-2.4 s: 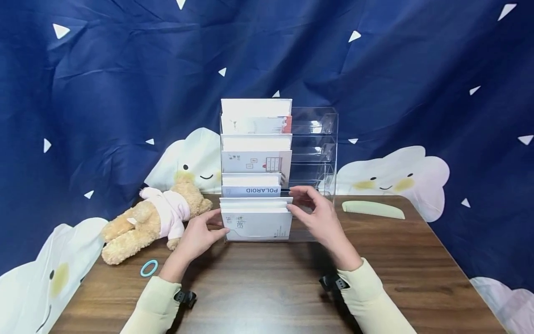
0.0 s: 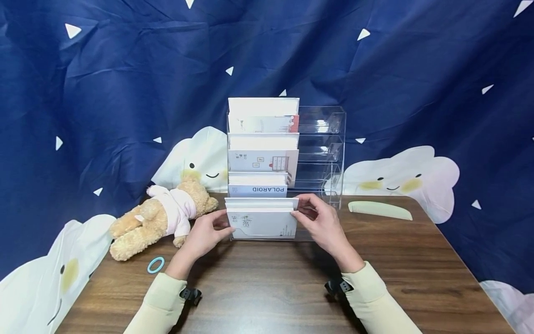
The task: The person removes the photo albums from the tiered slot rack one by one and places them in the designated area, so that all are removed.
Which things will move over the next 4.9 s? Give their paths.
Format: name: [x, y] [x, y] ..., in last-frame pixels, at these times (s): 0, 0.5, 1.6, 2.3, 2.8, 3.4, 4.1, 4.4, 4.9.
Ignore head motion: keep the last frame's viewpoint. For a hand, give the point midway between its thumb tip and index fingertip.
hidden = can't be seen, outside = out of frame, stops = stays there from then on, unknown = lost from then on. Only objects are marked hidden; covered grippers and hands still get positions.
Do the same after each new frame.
white photo album with Chinese lettering: [262, 222] [261, 221] [261, 221] [279, 212] [290, 217] [311, 224] [338, 232] [352, 233] [373, 233]
right hand: [299, 207] [299, 206] [296, 205] [316, 194] [332, 198] [354, 206] [382, 218] [398, 222] [424, 223]

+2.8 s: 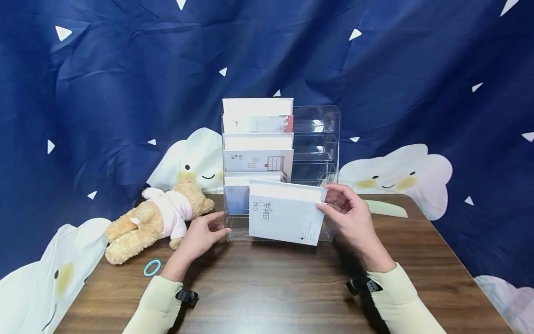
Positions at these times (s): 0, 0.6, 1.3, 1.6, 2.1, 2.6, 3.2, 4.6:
white photo album with Chinese lettering: [286, 216] [307, 223] [334, 230] [348, 231] [369, 231] [389, 236] [397, 236] [394, 245]
right hand: [327, 197] [349, 204] [377, 216] [392, 219] [418, 220] [441, 226] [448, 226] [443, 231]

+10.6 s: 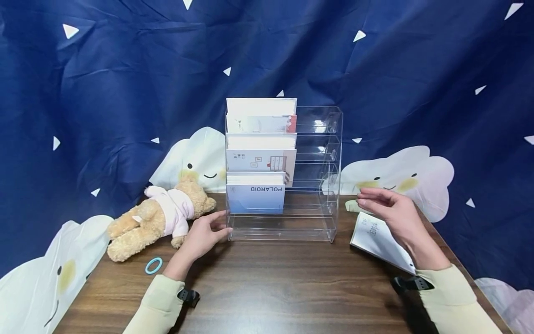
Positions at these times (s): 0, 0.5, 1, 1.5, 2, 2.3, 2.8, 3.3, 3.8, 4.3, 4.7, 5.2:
right hand: [364, 197] [327, 187] [306, 179] [291, 179] [288, 181] [288, 182] [287, 183] [287, 182] [287, 179] stops

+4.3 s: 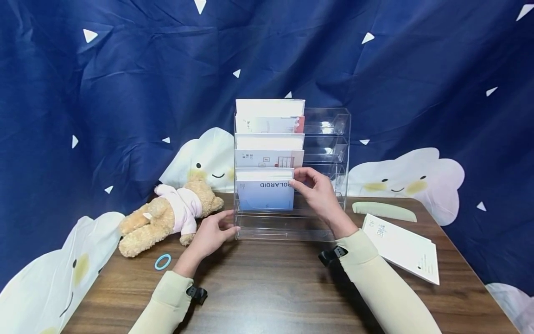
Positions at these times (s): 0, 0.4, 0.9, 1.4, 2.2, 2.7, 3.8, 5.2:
blue Polaroid photo album: [265, 192] [265, 192] [267, 192] [270, 191] [276, 188] [279, 189] [275, 224] [264, 268]
right hand: [297, 178] [297, 177] [298, 178] [301, 178] [309, 176] [313, 178] [308, 208] [296, 247]

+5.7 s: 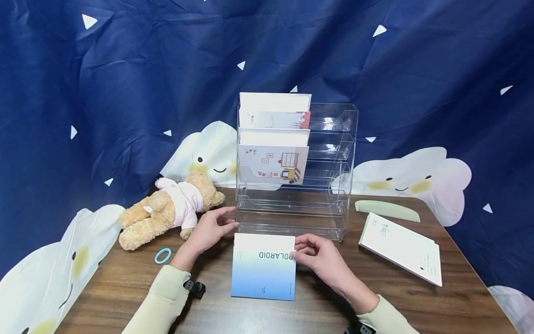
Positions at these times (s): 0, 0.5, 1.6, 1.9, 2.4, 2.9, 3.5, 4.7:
blue Polaroid photo album: [264, 266] [260, 266] [256, 268] stops
right hand: [297, 247] [293, 243] [289, 248] stops

